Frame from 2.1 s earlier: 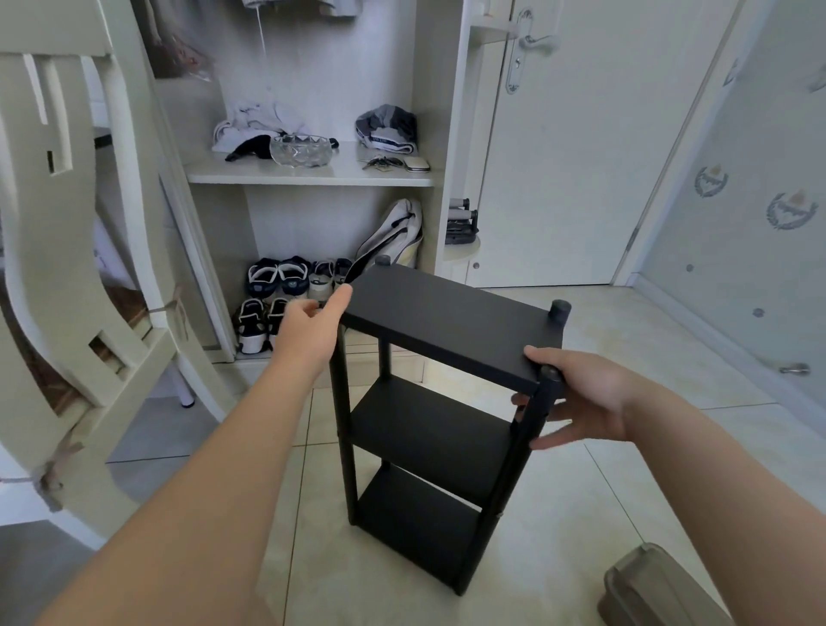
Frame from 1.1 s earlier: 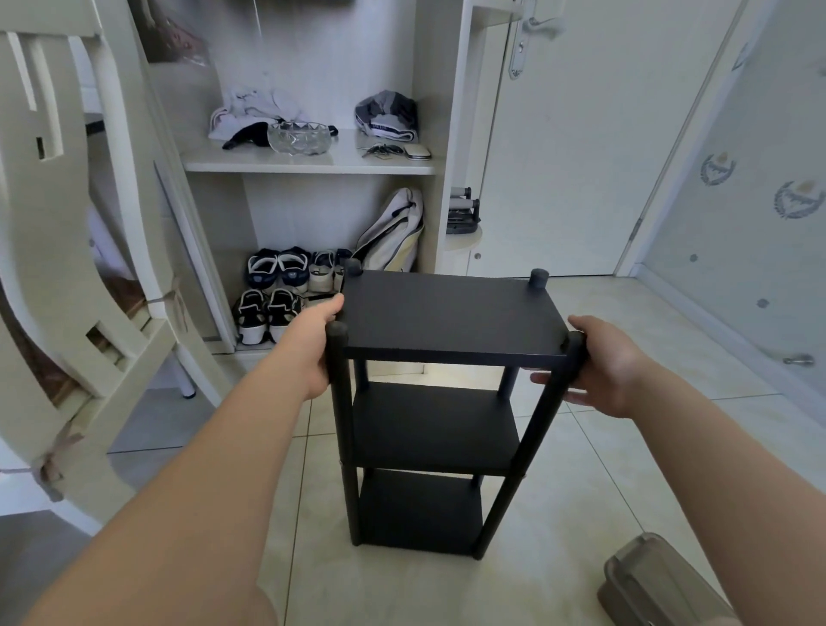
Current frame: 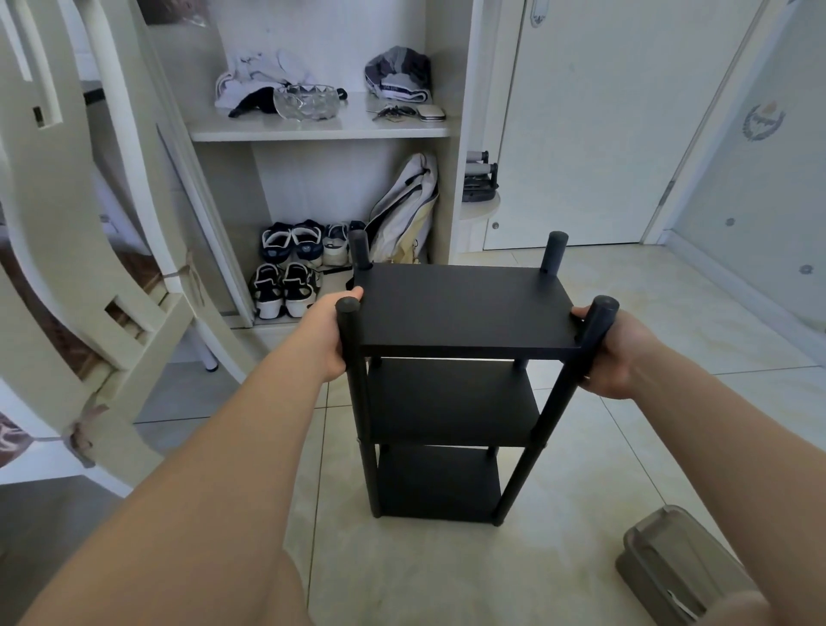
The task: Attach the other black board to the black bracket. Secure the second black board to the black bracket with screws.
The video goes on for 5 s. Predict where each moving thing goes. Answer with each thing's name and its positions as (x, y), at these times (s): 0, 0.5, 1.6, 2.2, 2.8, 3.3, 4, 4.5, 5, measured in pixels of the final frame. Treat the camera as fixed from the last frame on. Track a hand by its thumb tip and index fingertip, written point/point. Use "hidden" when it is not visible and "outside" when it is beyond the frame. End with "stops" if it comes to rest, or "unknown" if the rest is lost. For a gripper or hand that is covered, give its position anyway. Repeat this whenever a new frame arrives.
black shelf board: (465, 308) (467, 307) (530, 301) (560, 374) (523, 417) (513, 411) stops
black tubular shelf frame: (449, 405) (451, 404) (451, 401) (412, 390) (397, 410) (391, 412) (415, 426) stops
left hand: (366, 292)/(375, 307) (369, 291)/(376, 306) (460, 332)/(442, 348) (531, 383)/(517, 381) (501, 420)/(491, 418) (506, 431)/(492, 419) (630, 551)/(653, 538) (628, 593)/(617, 578) (632, 597)/(629, 579)
right hand: (565, 319)/(561, 323) (563, 315)/(570, 317) (641, 358)/(643, 345) (612, 401)/(622, 359) (572, 422)/(567, 414) (562, 427)/(556, 411) (730, 602)/(715, 585) outside/(689, 623) outside

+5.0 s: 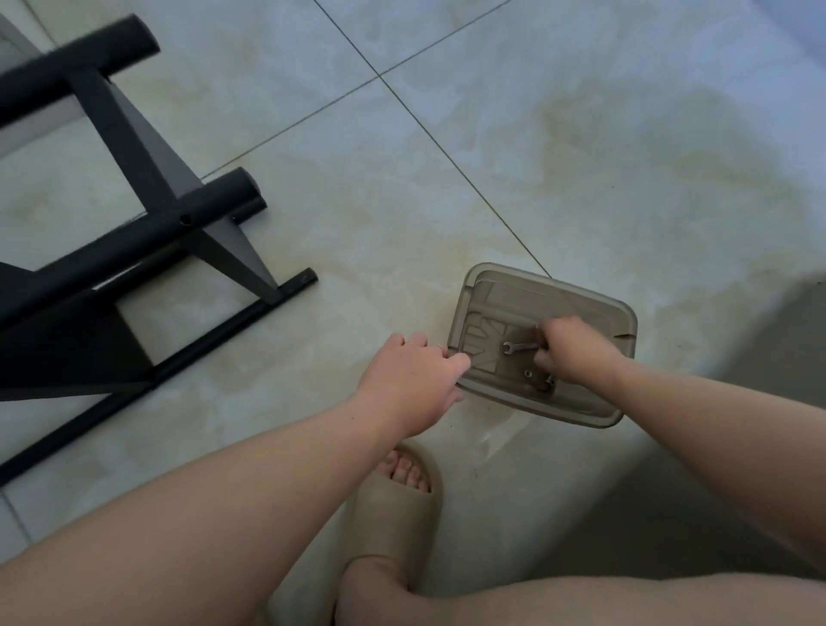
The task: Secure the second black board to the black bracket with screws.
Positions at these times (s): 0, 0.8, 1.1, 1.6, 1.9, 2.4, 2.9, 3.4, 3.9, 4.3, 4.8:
black shelf board: (174, 194) (183, 199) (198, 162) (203, 168) (204, 173) (215, 165) (231, 184) (223, 185) (229, 184) (229, 185) (222, 181)
black tubular shelf frame: (71, 303) outside (0, 283) outside outside outside (6, 311) (6, 306) (15, 303) stops
silver screw: hidden (212, 232) (149, 228) (173, 228) (169, 231) (168, 227) (181, 255) (186, 256) (185, 255) (190, 255) (173, 245)
left hand: (466, 385)/(462, 357) (35, 219)/(41, 208) (146, 171)/(161, 238) (185, 188)/(185, 227) (193, 190)/(179, 231) (189, 193)/(196, 226) (199, 216)/(207, 253) (194, 215)/(202, 254) (195, 210)/(205, 257) (197, 211)/(208, 258) (192, 205)/(185, 240)
right hand: (543, 354)/(548, 350) (249, 204)/(227, 194) (180, 249)/(152, 225) (229, 244)/(187, 223) (222, 246)/(177, 224) (214, 242)/(169, 221) (226, 265)/(197, 264) (231, 267)/(207, 272) (230, 259)/(212, 267) (224, 257)/(216, 267) (216, 244)/(231, 211)

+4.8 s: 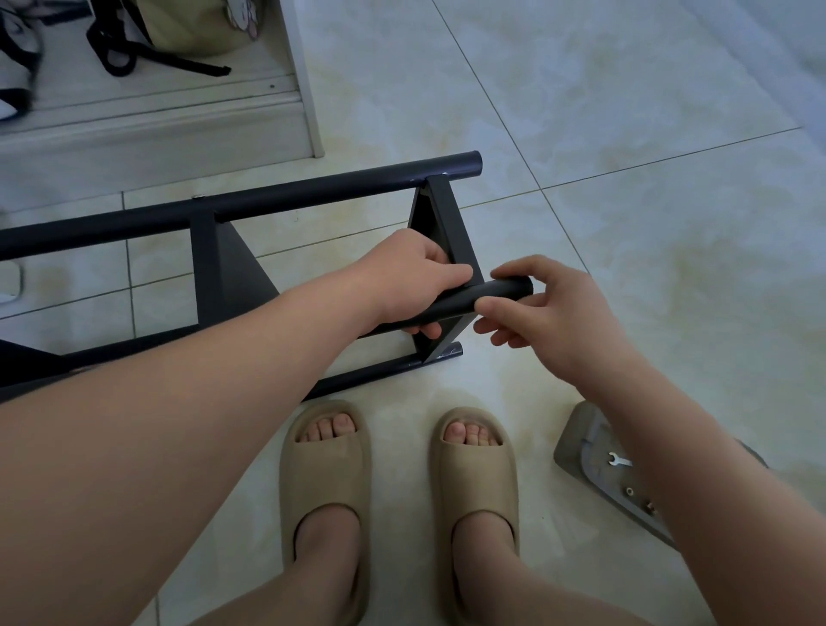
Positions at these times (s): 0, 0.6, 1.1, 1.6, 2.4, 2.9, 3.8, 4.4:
black shelf board: (445, 245) (418, 237) (400, 242) (400, 242) (400, 242) (411, 215) (467, 372) (473, 444)
black tubular shelf frame: (222, 284) (187, 284) (256, 303) (256, 303) (256, 303) (211, 258) (265, 346) (258, 378)
silver screw: (464, 295) (445, 281) (445, 281) (445, 281) (445, 281) (445, 281) (508, 471) (505, 600)
small metal nut: hidden hidden (664, 493) (665, 447) (666, 338) hidden hidden hidden
left hand: (468, 267)/(452, 290) (425, 226)/(410, 233) (584, 454)/(598, 432) (581, 473)/(576, 464) (561, 302)/(569, 349) (428, 244)/(432, 275) (427, 487)/(385, 456) (419, 614)/(365, 576)
right hand: (480, 301)/(493, 279) (460, 293)/(467, 248) (645, 431)/(639, 414) (626, 498)/(630, 485) (638, 338)/(649, 339) (501, 254)/(478, 251) (550, 485)/(533, 454) outside/(532, 512)

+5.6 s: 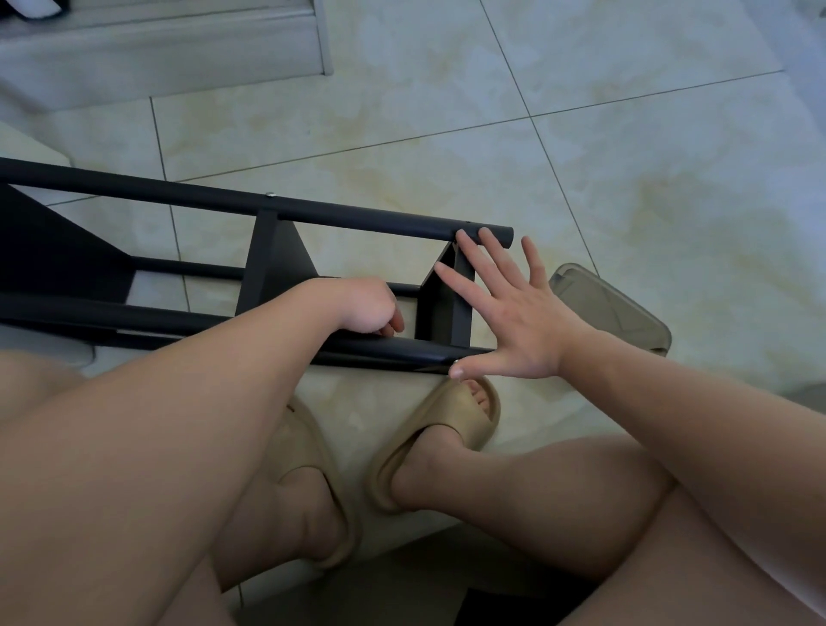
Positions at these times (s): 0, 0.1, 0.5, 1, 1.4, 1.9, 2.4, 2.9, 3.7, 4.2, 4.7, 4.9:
left hand: (373, 308)/(401, 331) (377, 314)/(407, 332) (419, 327)/(423, 331) (429, 333)/(430, 342) (433, 332)/(445, 340) (436, 326)/(443, 332) (433, 334)/(438, 339) (439, 337)/(444, 341) (435, 343)/(441, 342) (437, 341)/(440, 345) (439, 343)/(442, 347) (444, 341)/(437, 347)
right hand: (444, 369)/(441, 261) (445, 368)/(445, 250) (444, 365)/(455, 239) (442, 372)/(449, 236) (442, 372)/(448, 237) stops

